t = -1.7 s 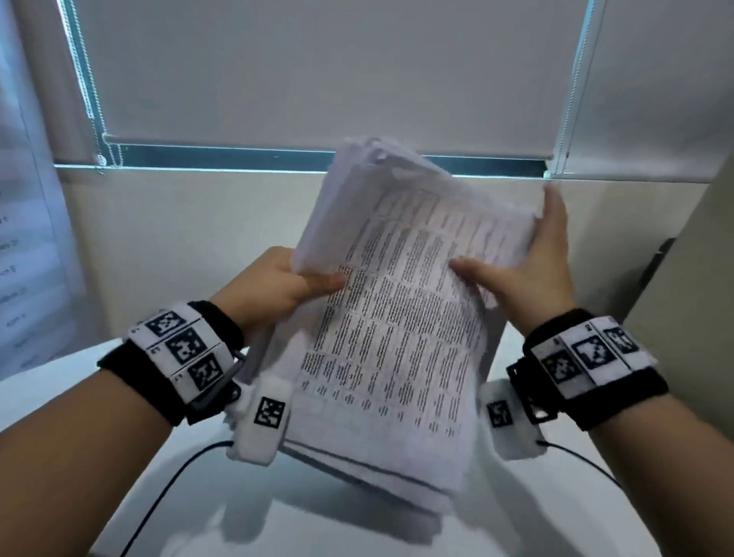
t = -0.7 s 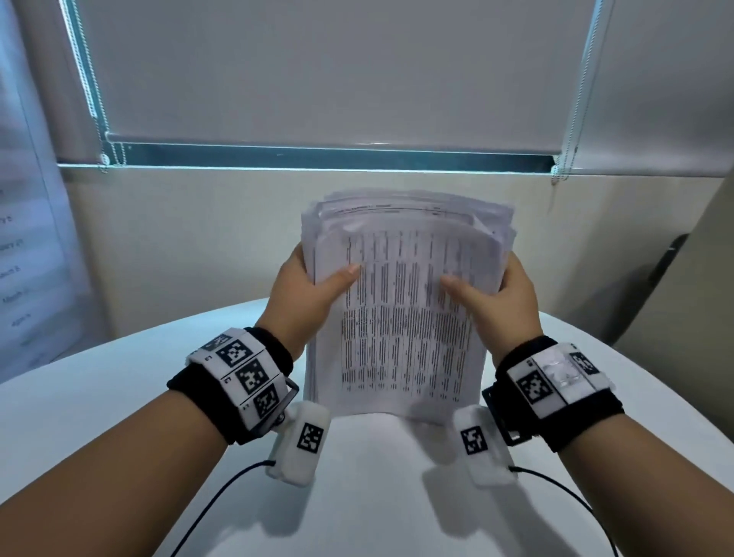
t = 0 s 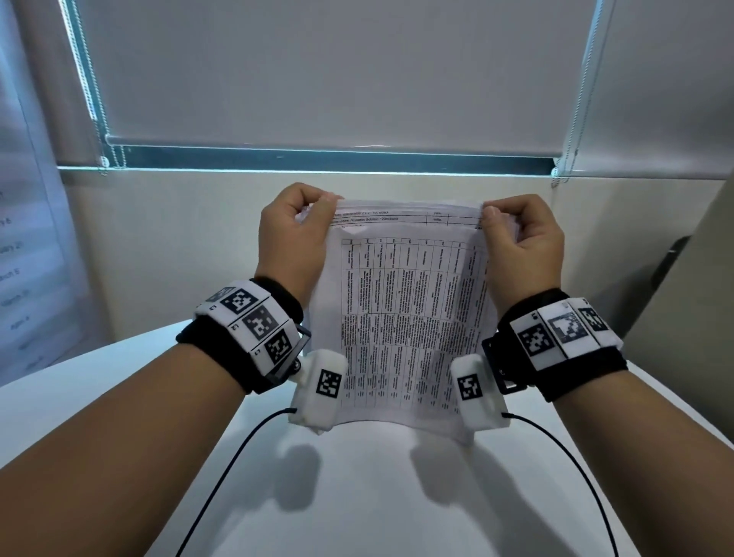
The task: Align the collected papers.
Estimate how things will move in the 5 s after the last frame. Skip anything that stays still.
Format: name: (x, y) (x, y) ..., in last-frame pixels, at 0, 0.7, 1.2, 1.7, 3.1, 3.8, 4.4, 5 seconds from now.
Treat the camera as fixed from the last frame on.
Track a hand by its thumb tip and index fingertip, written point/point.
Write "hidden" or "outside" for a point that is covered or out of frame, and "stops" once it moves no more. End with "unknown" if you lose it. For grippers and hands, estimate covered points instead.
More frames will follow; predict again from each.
stack of printed white papers: (405, 319) (402, 316) (412, 252) (409, 284) (403, 331) (407, 328) (403, 327) (410, 328)
left hand: (333, 197)/(339, 205) (371, 261)/(323, 215) (366, 252)/(351, 233) (359, 254)/(350, 238) (354, 256)/(341, 233) (346, 264)/(337, 237) (349, 231)/(347, 212) (354, 234)/(322, 203)
right hand: (487, 209)/(490, 211) (441, 272)/(504, 227) (453, 261)/(480, 241) (447, 275)/(471, 249) (468, 223)/(468, 200) (519, 220)/(492, 200) (481, 239)/(488, 206) (465, 264)/(493, 196)

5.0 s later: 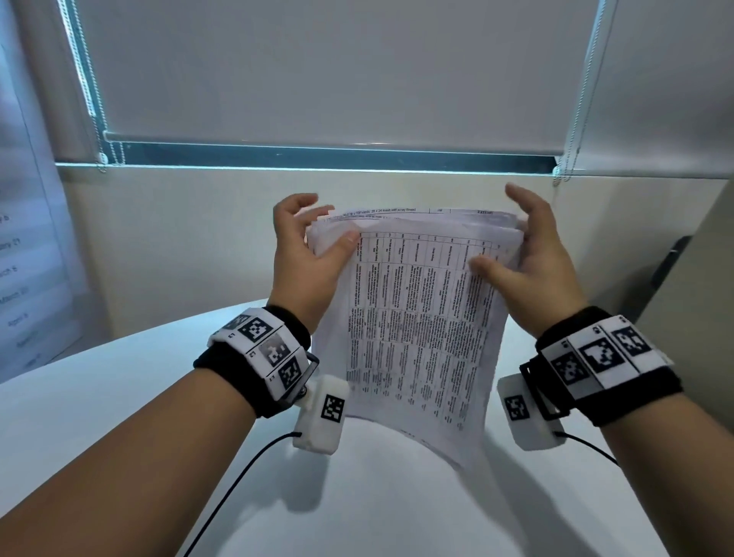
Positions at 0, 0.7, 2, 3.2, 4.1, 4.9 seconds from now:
left hand: (354, 231)/(322, 200) (365, 284)/(356, 270) (365, 285)/(354, 273) (331, 223)/(342, 202) (370, 255)/(334, 212) (359, 233)/(344, 195)
right hand: (467, 262)/(495, 194) (469, 248)/(492, 163) (429, 258)/(453, 172) (486, 246)/(484, 216) (490, 234)/(505, 216) (464, 249)/(496, 206)

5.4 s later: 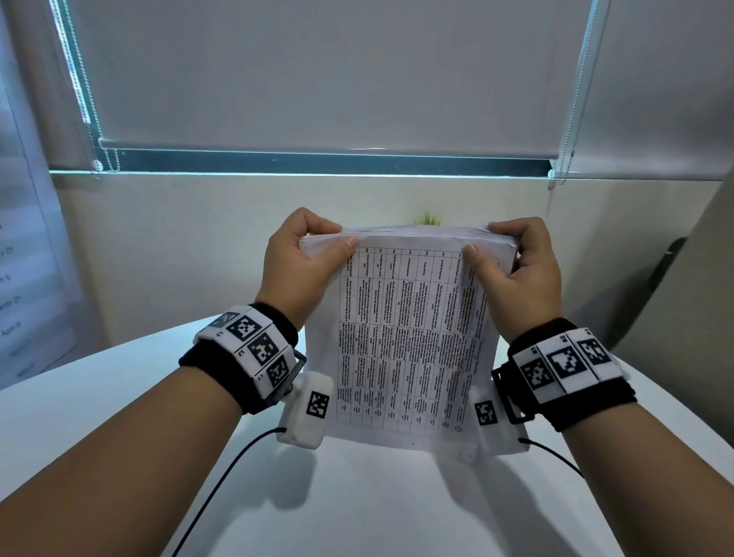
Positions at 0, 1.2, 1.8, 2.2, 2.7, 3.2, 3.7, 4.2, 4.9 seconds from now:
stack of printed white papers: (401, 339) (405, 326) (390, 349) (387, 361) (408, 353) (408, 354) (409, 357) stops
left hand: (354, 238)/(337, 238) (359, 317)/(354, 315) (381, 277)/(370, 257) (323, 319)/(320, 301) (336, 308)/(305, 268) (320, 242)/(319, 242) (323, 262)/(319, 257) (321, 258)/(313, 249) (342, 344)/(317, 294)
right hand: (470, 245)/(491, 232) (439, 337)/(450, 315) (457, 308)/(452, 308) (457, 345)/(452, 322) (470, 317)/(495, 302) (490, 291)/(493, 288) (491, 300)/(516, 270) (486, 297)/(507, 287) (481, 303)/(512, 279)

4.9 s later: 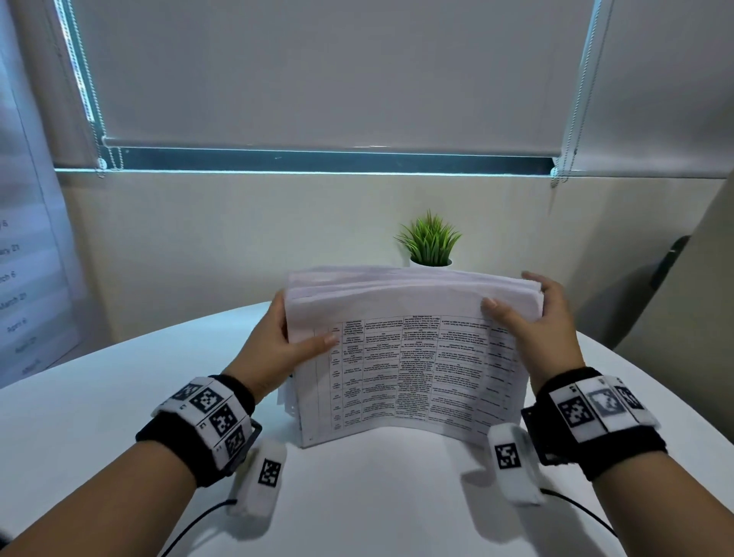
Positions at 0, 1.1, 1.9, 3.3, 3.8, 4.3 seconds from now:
stack of printed white papers: (413, 356) (403, 361) (391, 377) (399, 335) (401, 338) (397, 341)
left hand: (344, 340)/(320, 291) (336, 354)/(334, 338) (353, 346)/(352, 333) (341, 222)/(328, 197) (309, 216)/(294, 230) (319, 271)/(308, 219)
right hand: (483, 300)/(514, 276) (466, 343)/(477, 320) (410, 330)/(420, 328) (478, 242)/(497, 219) (475, 248)/(504, 216) (463, 247)/(485, 242)

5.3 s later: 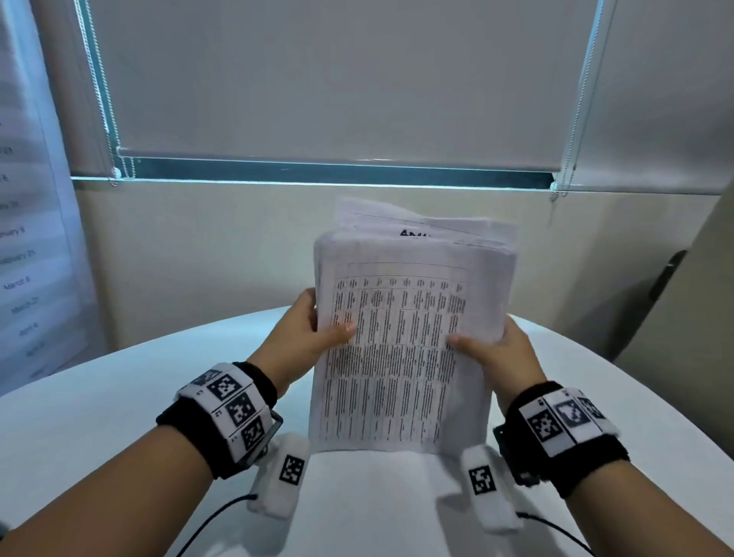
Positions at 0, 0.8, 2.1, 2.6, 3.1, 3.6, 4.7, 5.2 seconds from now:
left hand: (356, 325)/(342, 296) (362, 255)/(346, 220) (341, 228)/(327, 233) (370, 308)/(336, 270) (363, 304)/(322, 239) (370, 282)/(342, 239) (350, 287)/(339, 265) (350, 338)/(346, 314)
right hand: (441, 338)/(457, 316) (450, 266)/(482, 233) (465, 261)/(482, 239) (471, 271)/(510, 248) (456, 281)/(478, 243) (469, 291)/(496, 284) (450, 325)/(457, 301) (438, 334)/(447, 321)

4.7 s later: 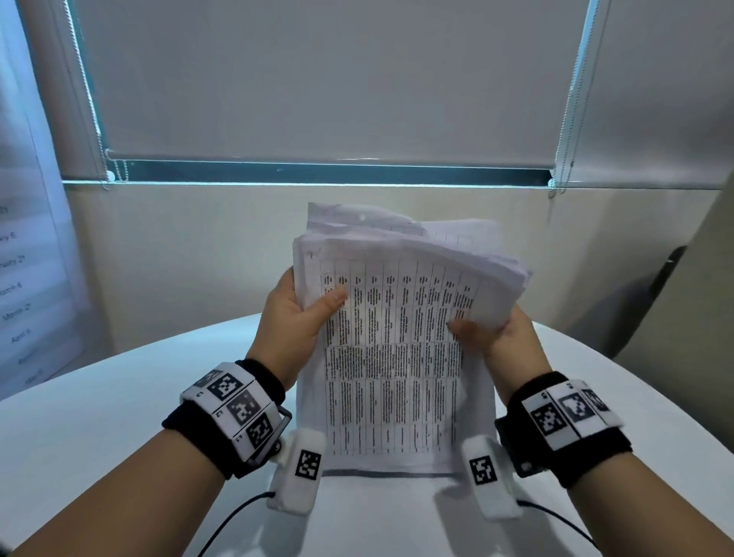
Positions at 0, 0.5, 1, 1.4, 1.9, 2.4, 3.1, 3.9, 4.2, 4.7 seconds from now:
stack of printed white papers: (399, 350) (398, 359) (398, 350) (404, 351) (404, 353) (402, 355) (403, 359) (402, 365) stops
left hand: (345, 290)/(334, 267) (347, 342)/(342, 317) (369, 331)/(339, 283) (361, 269)/(325, 209) (344, 270)/(335, 242) (365, 326)/(357, 309) (358, 346)/(358, 323) (337, 301)/(324, 255) (353, 345)/(345, 321) (351, 339)/(346, 321)
right hand: (449, 327)/(456, 303) (437, 336)/(446, 322) (441, 311)/(457, 295) (476, 262)/(525, 214) (467, 266)/(493, 235) (472, 274)/(515, 221) (457, 326)/(459, 314) (458, 334)/(445, 322) (466, 311)/(475, 281) (412, 227)/(402, 219)

